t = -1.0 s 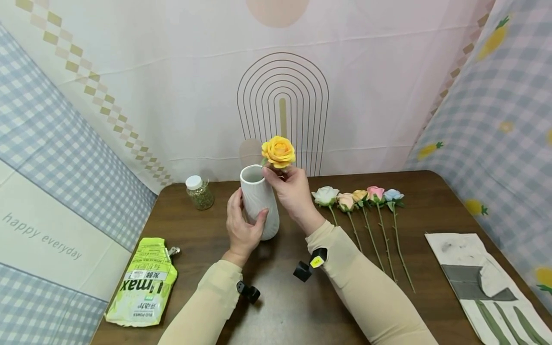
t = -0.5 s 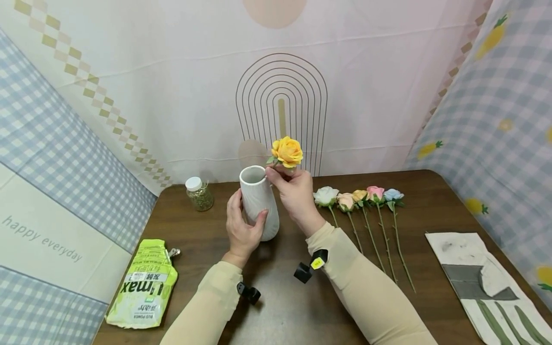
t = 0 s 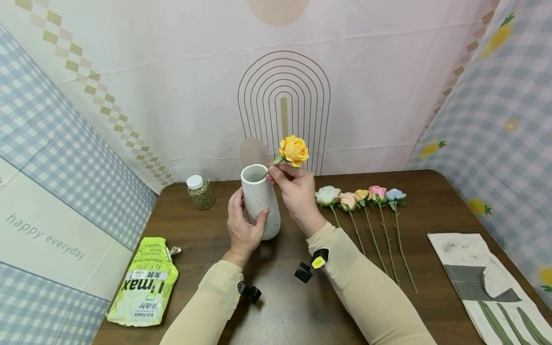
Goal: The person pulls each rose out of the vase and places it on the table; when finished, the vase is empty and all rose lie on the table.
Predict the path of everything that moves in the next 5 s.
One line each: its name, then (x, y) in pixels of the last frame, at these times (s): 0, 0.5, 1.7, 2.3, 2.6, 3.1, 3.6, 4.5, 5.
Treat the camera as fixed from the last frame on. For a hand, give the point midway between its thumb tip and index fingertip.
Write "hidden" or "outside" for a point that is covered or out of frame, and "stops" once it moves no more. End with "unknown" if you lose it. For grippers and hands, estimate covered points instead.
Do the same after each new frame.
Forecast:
large yellow rose: (293, 151) (291, 152) (293, 151) (322, 141) (343, 137) (415, 143) (405, 168) (330, 177) (311, 189)
right hand: (271, 168) (269, 169) (272, 166) (293, 154) (313, 147) (379, 149) (378, 180) (335, 195) (317, 205)

